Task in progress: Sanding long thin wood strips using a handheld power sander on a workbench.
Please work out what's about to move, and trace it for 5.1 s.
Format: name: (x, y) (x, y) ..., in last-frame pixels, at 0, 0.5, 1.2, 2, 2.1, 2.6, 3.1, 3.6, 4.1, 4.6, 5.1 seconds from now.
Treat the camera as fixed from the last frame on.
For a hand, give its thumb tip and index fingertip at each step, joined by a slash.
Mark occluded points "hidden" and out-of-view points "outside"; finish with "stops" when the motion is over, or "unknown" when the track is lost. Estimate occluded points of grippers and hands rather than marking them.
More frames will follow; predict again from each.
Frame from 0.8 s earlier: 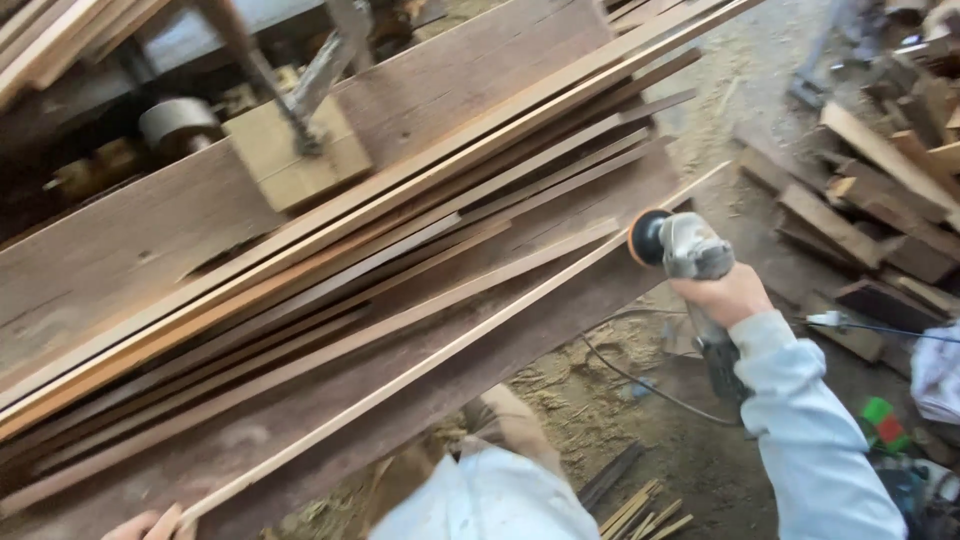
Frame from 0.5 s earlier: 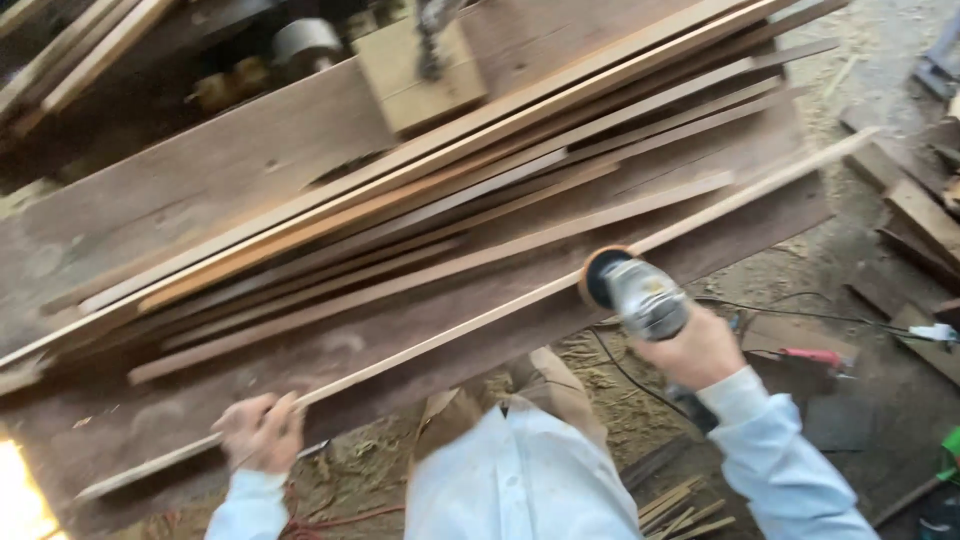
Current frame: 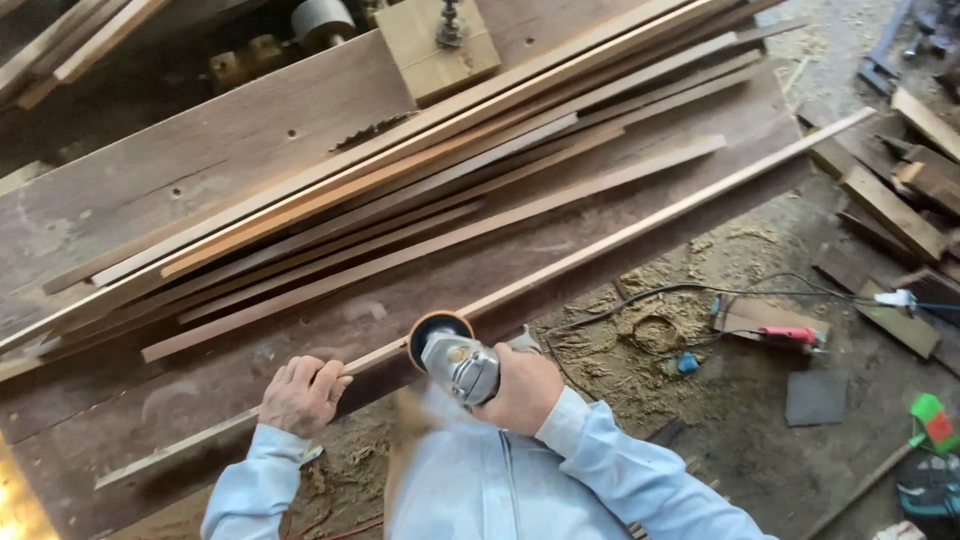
silver power sander with orange disc: (462, 368) (733, 225) (685, 252) (579, 281) (637, 251) (873, 149) (679, 263) (528, 331) (836, 164) (812, 198) (486, 349)
long thin pale wood strip: (487, 305) (492, 303) (518, 283) (483, 295) (483, 294) (518, 299) (518, 285) (477, 305) (532, 281) (555, 274) (513, 281)
left hand: (346, 378)/(336, 371) (342, 382)/(332, 370) (351, 372)/(338, 345) (343, 370)/(330, 367) (343, 371)/(327, 367) (337, 380)/(320, 372) (366, 372)/(356, 357) (364, 373)/(356, 350) (357, 364)/(355, 344) (371, 373)/(360, 382) (373, 361)/(356, 371)
right hand: (470, 402)/(501, 373) (718, 250)/(725, 261) (670, 294)/(682, 289) (571, 316)/(587, 315) (621, 286)/(634, 292) (834, 178)/(848, 179) (668, 300)/(679, 299) (519, 367)/(554, 344) (807, 193)/(818, 201) (780, 233)/(803, 218) (499, 385)/(525, 353)

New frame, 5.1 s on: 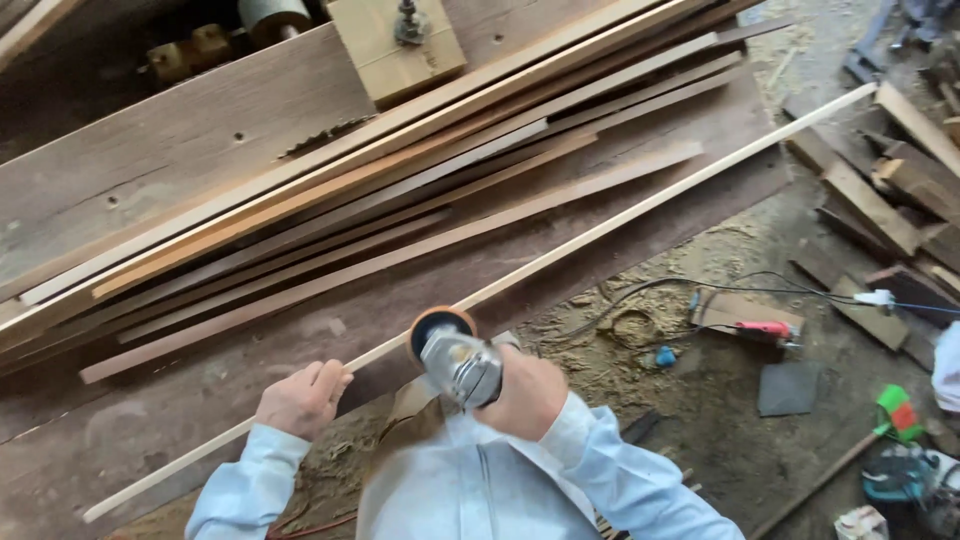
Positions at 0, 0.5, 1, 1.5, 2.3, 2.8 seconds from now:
silver power sander with orange disc: (462, 366) (698, 220) (893, 133) (551, 319) (667, 237) (870, 135)
long thin pale wood strip: (492, 291) (509, 282) (531, 291) (497, 287) (484, 302) (495, 316)
left hand: (346, 376)/(329, 386) (341, 375)/(327, 380) (336, 379)/(324, 388) (338, 376)/(322, 390) (302, 401)/(292, 411) (299, 407)/(297, 423)
right hand: (475, 404)/(502, 369) (682, 260)/(691, 261) (860, 159)/(867, 169) (556, 359)/(562, 344) (647, 276)/(661, 280) (835, 167)/(849, 164)

